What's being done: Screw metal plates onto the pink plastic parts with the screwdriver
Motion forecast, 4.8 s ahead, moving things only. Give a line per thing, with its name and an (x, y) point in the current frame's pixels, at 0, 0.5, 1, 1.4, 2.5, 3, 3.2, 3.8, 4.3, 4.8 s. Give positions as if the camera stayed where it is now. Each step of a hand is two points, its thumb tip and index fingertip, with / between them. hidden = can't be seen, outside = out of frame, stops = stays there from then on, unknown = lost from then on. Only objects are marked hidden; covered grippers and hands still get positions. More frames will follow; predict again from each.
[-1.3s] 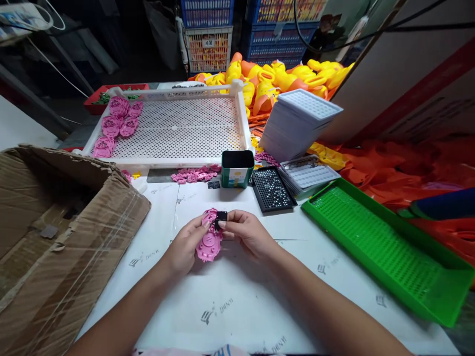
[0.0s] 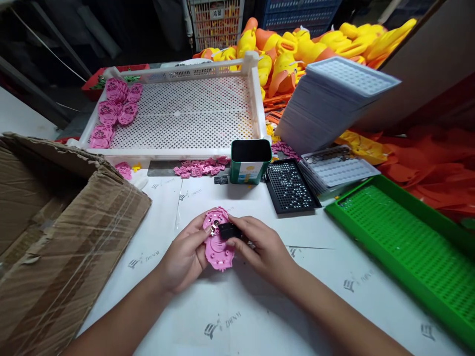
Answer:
pink plastic shell: (218, 240) (221, 248) (221, 250) (221, 249) (218, 253) (244, 259) (255, 261) (290, 268) (271, 234) (268, 232)
small black plate: (229, 231) (226, 235) (222, 237) (221, 237) (220, 239) (249, 244) (261, 246) (300, 253) (277, 219) (271, 218)
left hand: (217, 226)/(223, 211) (223, 240)/(225, 215) (225, 235)/(227, 217) (225, 235)/(226, 218) (229, 238)/(214, 217) unknown
right hand: (231, 238)/(223, 218) (230, 243)/(223, 225) (232, 245)/(231, 230) (230, 245)/(230, 231) (293, 260)/(288, 230) outside outside outside outside/(445, 124) (404, 145)/(376, 153)

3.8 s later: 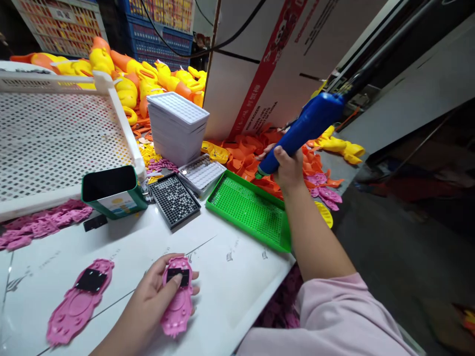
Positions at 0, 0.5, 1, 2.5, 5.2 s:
pink plastic shell: (177, 296) (153, 273) (155, 269) (157, 270) (158, 265)
small black plate: (177, 277) (153, 257) (155, 255) (158, 255) (157, 258)
blue electric screwdriver: (301, 133) (251, 136) (219, 151) (168, 208) (202, 276)
left hand: (190, 268)/(180, 258) (165, 251)/(159, 242) (160, 247)/(160, 241) (163, 247)/(167, 241) (162, 270)/(158, 238)
right hand: (277, 146)/(275, 147) (222, 160)/(209, 156) (200, 170)/(198, 174) (168, 209)/(169, 180) (209, 258)/(229, 269)

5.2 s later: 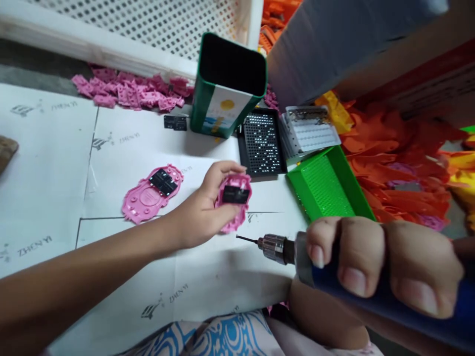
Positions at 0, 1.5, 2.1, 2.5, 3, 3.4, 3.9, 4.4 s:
pink plastic shell: (234, 202) (239, 203) (238, 204) (237, 215) (234, 216) (233, 216) (236, 214) (230, 207)
blue electric screwdriver: (379, 282) (440, 264) (452, 259) (440, 250) (432, 246) (424, 248) hidden outside
left hand: (236, 210)/(245, 173) (247, 227)/(250, 230) (246, 226)/(253, 222) (243, 210)/(248, 181) (242, 208)/(247, 180) (242, 208)/(245, 182) (252, 209)/(242, 184) (250, 197)/(242, 175)
right hand: (454, 282)/(425, 298) (469, 271)/(433, 282) unknown

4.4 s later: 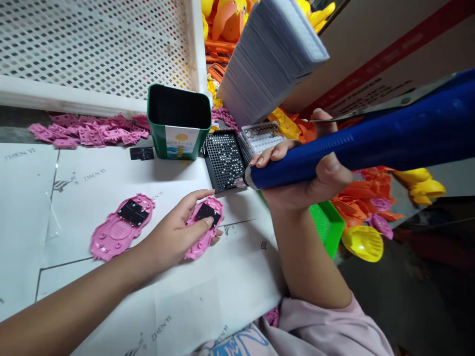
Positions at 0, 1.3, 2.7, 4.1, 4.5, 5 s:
blue electric screwdriver: (364, 143) (322, 175) (294, 196) (337, 143) (332, 145) (342, 142)

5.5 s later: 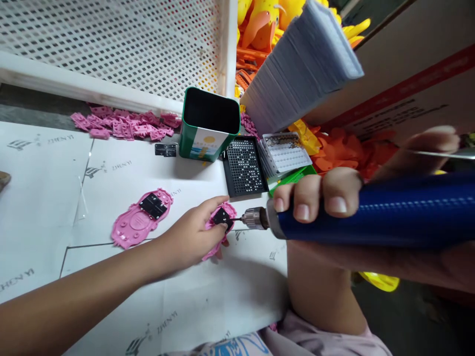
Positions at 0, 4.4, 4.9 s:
pink plastic shell: (219, 228) (88, 219) (88, 219)
small black plate: (222, 219) (102, 206) (102, 206)
left hand: (231, 222)/(228, 199) outside outside

